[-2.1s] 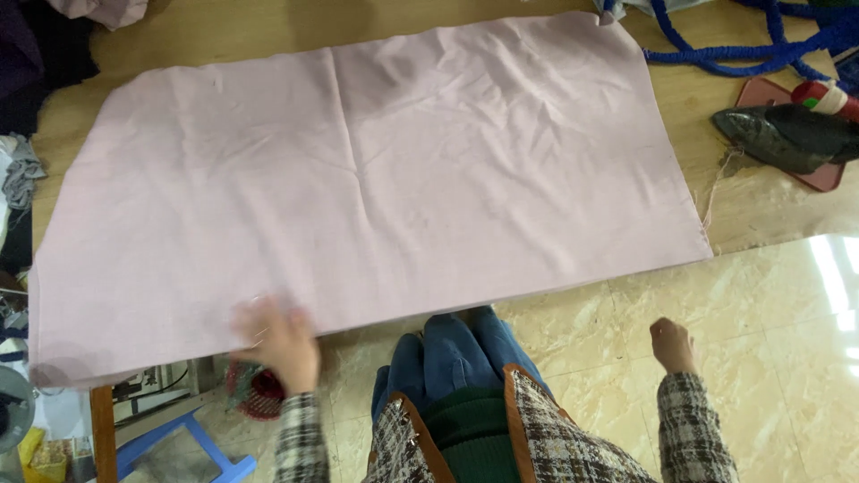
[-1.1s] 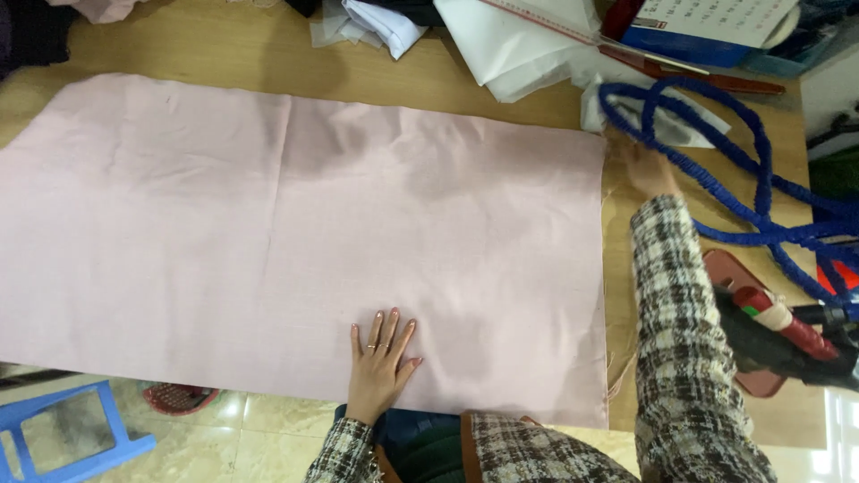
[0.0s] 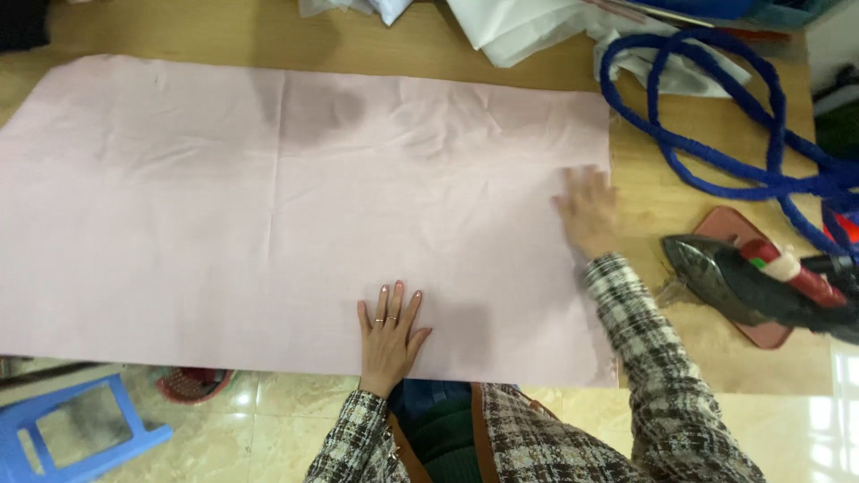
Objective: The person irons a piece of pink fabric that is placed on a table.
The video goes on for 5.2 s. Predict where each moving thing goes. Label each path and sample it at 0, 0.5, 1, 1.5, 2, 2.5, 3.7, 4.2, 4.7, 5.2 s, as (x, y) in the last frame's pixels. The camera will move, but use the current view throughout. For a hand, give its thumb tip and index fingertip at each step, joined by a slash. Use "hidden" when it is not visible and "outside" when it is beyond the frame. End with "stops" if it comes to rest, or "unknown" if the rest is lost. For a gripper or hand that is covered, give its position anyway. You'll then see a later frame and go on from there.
steam iron with blue hose: (745, 282) (738, 284) (671, 303) (548, 332) (527, 266) (530, 179) (565, 228) (548, 299) (520, 247) (513, 148)
left hand: (430, 328)/(420, 291) (451, 372)/(455, 332) (447, 379)/(456, 343) (438, 372)/(444, 333) (426, 358)/(425, 318) (423, 346)/(414, 307) (433, 352)/(430, 312) (435, 356)/(432, 315) (433, 350)/(427, 309) (426, 342)/(407, 304)
right hand: (550, 201)/(563, 171) (752, 293)/(803, 262) (682, 292)/(697, 277) (535, 342)/(564, 322) (514, 258)/(549, 251) (515, 152)/(551, 143) (556, 213)/(589, 201) (537, 305)/(570, 289) (507, 240)/(540, 225) (494, 109)/(533, 107)

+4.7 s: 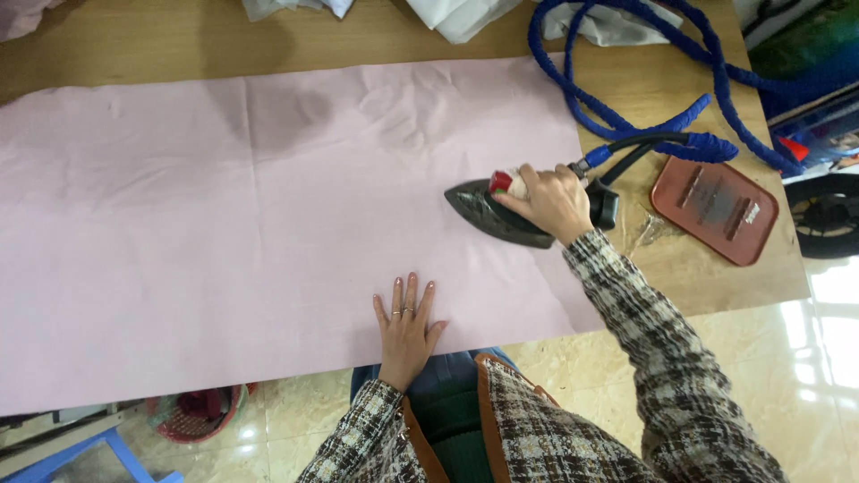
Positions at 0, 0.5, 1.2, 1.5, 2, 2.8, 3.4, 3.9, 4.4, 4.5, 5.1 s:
steam iron with blue hose: (509, 209) (482, 117) (528, 96) (525, 120) (523, 129) (542, 203) (463, 232) (409, 151) (397, 101) (400, 96) (415, 169)
left hand: (446, 321)/(433, 283) (438, 315)/(413, 281) (438, 309)/(412, 276) (439, 312)/(416, 277) (437, 314)/(413, 279) (434, 313)/(409, 276) (402, 315)/(371, 284) (384, 328)/(348, 299) (368, 335)/(326, 314) (368, 336)/(326, 315) (376, 335)/(342, 307)
right hand: (498, 199)/(526, 179) (462, 77)/(498, 71) (512, 59)/(543, 51) (511, 97)/(537, 77) (510, 102)/(538, 84) (536, 191)/(563, 173) (452, 223)/(479, 206) (383, 123)/(416, 105) (369, 61)/(405, 52) (370, 57)/(405, 47) (394, 147)/(425, 129)

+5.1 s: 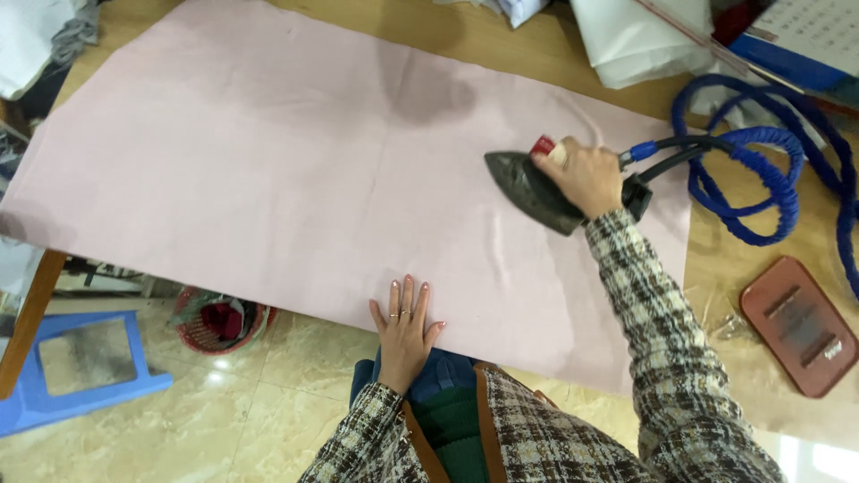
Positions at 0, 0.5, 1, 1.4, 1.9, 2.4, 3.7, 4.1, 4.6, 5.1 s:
steam iron with blue hose: (542, 186) (526, 285) (494, 251) (493, 183) (499, 179) (493, 276) (505, 115) (505, 107) (504, 204) (537, 307)
left hand: (444, 322)/(426, 284) (449, 322)/(436, 281) (430, 319)/(411, 279) (414, 323)/(392, 285) (412, 328)/(390, 290) (441, 322)/(417, 284) (429, 324)/(399, 291) (427, 329)/(396, 297) (444, 324)/(421, 285) (461, 317)/(443, 277)
right hand: (535, 160)/(566, 155) (517, 282)/(547, 271) (485, 237)/(517, 231) (484, 152)/(518, 148) (489, 148)/(523, 140) (481, 273)/(508, 257) (492, 71)/(527, 66) (492, 63)/(528, 59) (498, 188)/(524, 173) (525, 313)/(555, 298)

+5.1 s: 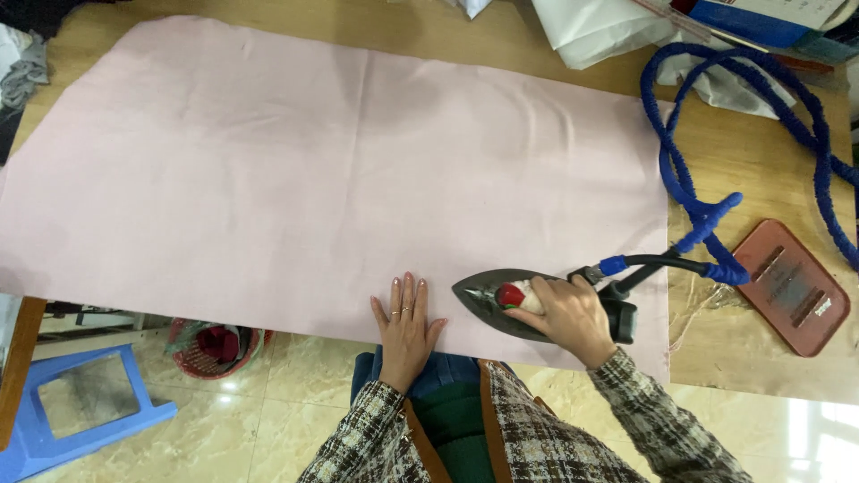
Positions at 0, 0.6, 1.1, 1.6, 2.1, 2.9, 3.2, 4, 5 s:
steam iron with blue hose: (518, 302) (580, 181) (529, 113) (495, 103) (504, 131) (536, 184) (507, 180) (385, 204) (343, 136)
left hand: (446, 319)/(423, 281) (446, 319)/(424, 282) (439, 319)/(414, 284) (437, 318)/(409, 285) (440, 320)/(414, 286) (455, 320)/(434, 282) (449, 323)/(426, 287) (263, 283)/(223, 263) (245, 252)/(217, 226)
right hand: (507, 309)/(535, 290) (575, 154)/(609, 146) (519, 74)/(554, 75) (477, 63)/(513, 58) (487, 101)/(516, 93) (529, 168)/(559, 154) (496, 166)/(523, 148) (370, 189)/(400, 173) (319, 110)/(356, 95)

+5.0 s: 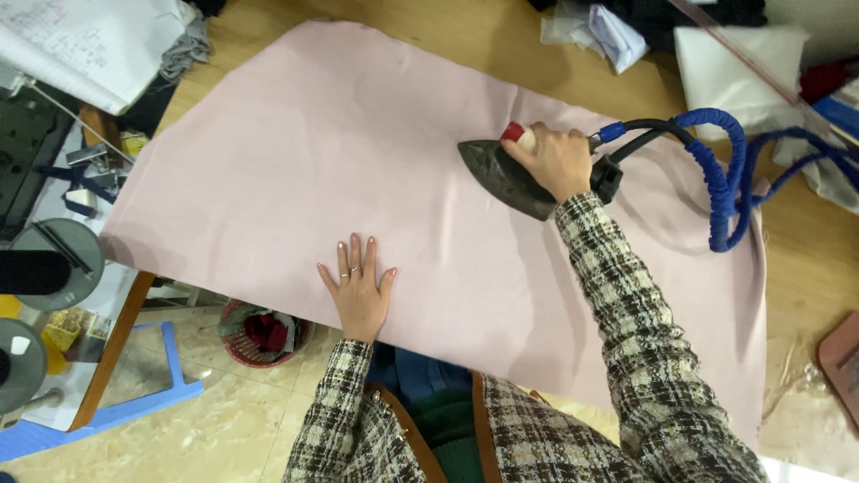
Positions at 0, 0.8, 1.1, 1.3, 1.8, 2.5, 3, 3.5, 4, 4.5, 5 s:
steam iron with blue hose: (514, 174) (515, 149) (493, 202) (482, 242) (495, 268) (520, 148) (519, 143) (491, 252) (529, 310) (598, 194) (573, 136)
left hand: (395, 269)/(372, 239) (320, 245)/(288, 221) (335, 249)/(300, 216) (392, 267)/(371, 224) (427, 283)/(419, 240) (425, 294)/(420, 249) (420, 293)/(413, 248) (431, 287)/(424, 243) (446, 295)/(444, 252) (446, 297)/(442, 254) (442, 297)/(432, 254)
right hand: (501, 148)/(536, 138) (505, 111)/(541, 108) (488, 181)/(522, 179) (477, 231)/(510, 232) (490, 260)/(523, 260) (521, 106)/(554, 114) (517, 102)/(553, 110) (487, 243)/(520, 238) (524, 311)/(557, 309) (596, 170)/(633, 164) (569, 98)/(602, 99)

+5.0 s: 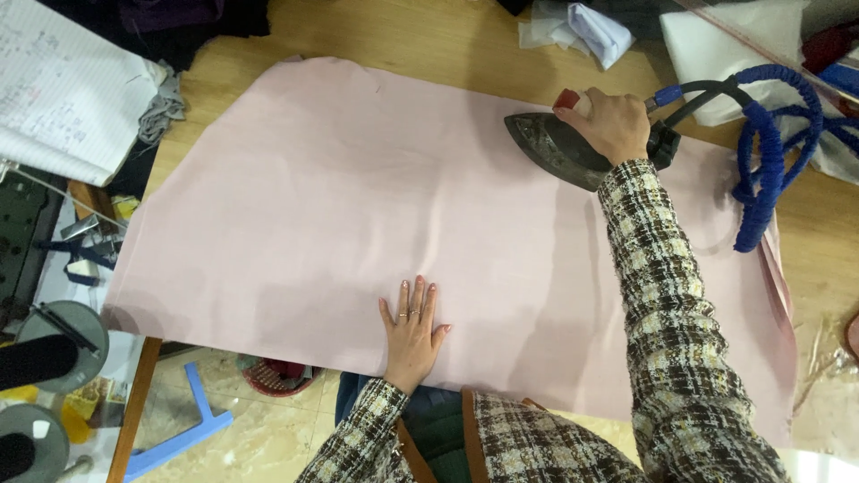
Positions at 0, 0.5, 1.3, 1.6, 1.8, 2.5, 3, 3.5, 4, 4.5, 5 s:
steam iron with blue hose: (565, 146) (562, 153) (467, 305) (428, 281) (412, 238) (405, 159) (398, 153) (397, 149) (396, 149) (403, 156) (403, 160)
left hand: (449, 327)/(434, 286) (445, 330)/(426, 291) (399, 321)/(375, 283) (370, 315)/(342, 279) (350, 312)/(322, 278) (223, 275)/(172, 256) (204, 128)/(187, 101) (189, 104)/(171, 99) (317, 162)/(315, 160) (317, 114)/(315, 114) (286, 89)/(282, 90)
right hand: (556, 109)/(591, 104) (550, 117)/(582, 112) (453, 318)/(481, 291) (416, 283)/(446, 264) (397, 226)/(430, 212) (382, 126)/(423, 117) (382, 127)/(422, 119) (385, 126)/(422, 118) (384, 126)/(421, 118) (391, 142)/(424, 128) (393, 151)/(427, 137)

